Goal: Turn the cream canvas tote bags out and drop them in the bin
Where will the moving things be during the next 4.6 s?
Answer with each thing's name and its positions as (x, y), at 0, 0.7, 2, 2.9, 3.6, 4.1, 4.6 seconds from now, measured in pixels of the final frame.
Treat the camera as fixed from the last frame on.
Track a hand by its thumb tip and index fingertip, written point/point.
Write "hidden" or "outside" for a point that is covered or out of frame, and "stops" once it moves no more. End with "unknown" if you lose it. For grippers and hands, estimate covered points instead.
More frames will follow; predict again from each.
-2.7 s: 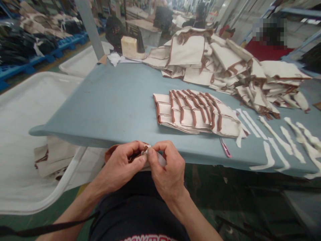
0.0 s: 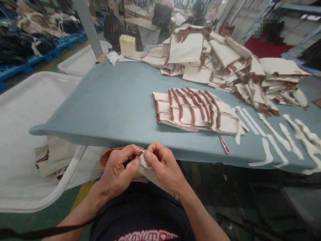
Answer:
cream canvas tote bag with brown trim: (143, 173) (142, 178) (147, 184) (147, 188) (148, 188) (148, 192) (146, 193)
left hand: (140, 157)/(143, 164) (132, 159)/(141, 168) (138, 159)/(141, 172) (140, 150)/(142, 173) (142, 155)/(142, 173) (146, 166)/(147, 173) (139, 177)/(154, 177)
right hand: (144, 152)/(149, 160) (144, 154)/(149, 163) (144, 162)/(153, 170) (144, 178)/(141, 145) (146, 174)/(162, 176) (151, 169)/(164, 175) (147, 179)/(157, 178)

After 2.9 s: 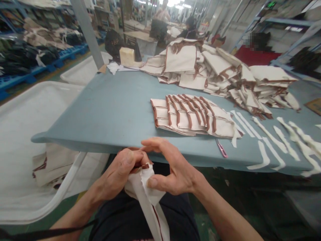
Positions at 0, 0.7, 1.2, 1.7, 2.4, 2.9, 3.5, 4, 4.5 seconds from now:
cream canvas tote bag with brown trim: (145, 191) (147, 191) (147, 195) (145, 196) (141, 196) (140, 201) (147, 201) (148, 198) (150, 200)
left hand: (139, 154)/(141, 177) (140, 159)/(141, 177) (144, 170)/(146, 176) (138, 180)/(152, 180) (136, 164)/(135, 184) (140, 177)/(134, 190) (147, 170)/(135, 189) (148, 171)/(137, 189) (152, 176)/(136, 187)
right hand: (143, 180)/(140, 149) (144, 177)/(160, 179) (150, 173)/(162, 178) (146, 182)/(155, 181) (154, 179)/(151, 185) (152, 178)/(150, 183) (152, 177)/(157, 183) (154, 176)/(155, 186) (155, 174)/(156, 183)

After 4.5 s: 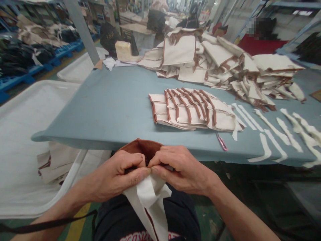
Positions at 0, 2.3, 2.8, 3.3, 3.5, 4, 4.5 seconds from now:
cream canvas tote bag with brown trim: (146, 193) (25, 180) hidden hidden hidden hidden (52, 156)
cream canvas tote bag with brown trim: (160, 109) (160, 109) (160, 109) (160, 109) (158, 107) (148, 119) (142, 130)
left hand: (149, 170)/(133, 181) outside unknown

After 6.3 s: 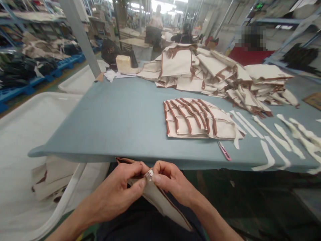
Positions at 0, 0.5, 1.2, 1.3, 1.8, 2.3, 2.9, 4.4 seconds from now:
left hand: (145, 178)/(150, 188) (151, 177)/(147, 185) (146, 174)/(150, 181) (146, 174)/(150, 180) (148, 173)/(148, 181) (146, 175)/(148, 183) (146, 173)/(146, 183) (150, 172)/(150, 182)
right hand: (149, 175)/(157, 181) (150, 178)/(156, 181) (151, 171)/(150, 175) (152, 170)/(151, 174) (149, 172)/(151, 177) (150, 174)/(151, 179) (149, 173)/(151, 178) (155, 167)/(156, 175)

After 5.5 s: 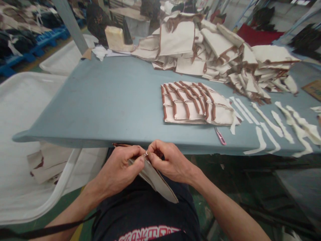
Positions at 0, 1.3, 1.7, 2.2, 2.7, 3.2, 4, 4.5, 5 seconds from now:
cream canvas tote bag with brown trim: (152, 175) (153, 175) (158, 178) (162, 180) (163, 179) (161, 179) (161, 190) (160, 187) (147, 170)
left hand: (143, 157)/(146, 167) (145, 154)/(147, 164) (152, 156)/(152, 166) (150, 152)/(149, 167) (155, 154)/(159, 164) (157, 159)/(161, 170) (155, 165)/(153, 179) (150, 157)/(147, 173) (148, 156)/(140, 170)
right hand: (150, 156)/(151, 159) (152, 154)/(151, 157) (154, 154)/(155, 159) (156, 154)/(157, 158) (161, 154)/(160, 157) (159, 162)/(163, 162) (155, 167)/(161, 166) (158, 156)/(156, 155) (152, 164)/(154, 168)

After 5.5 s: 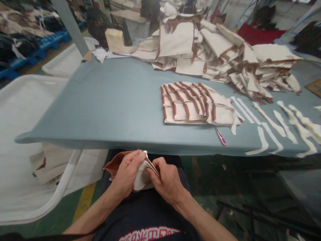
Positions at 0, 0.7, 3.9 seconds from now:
cream canvas tote bag with brown trim: (140, 174) (147, 169) hidden
left hand: (148, 153)/(142, 164) (149, 158)/(150, 173) unknown
right hand: (148, 166)/(150, 169) (158, 165)/(158, 171) (230, 106)/(234, 105)

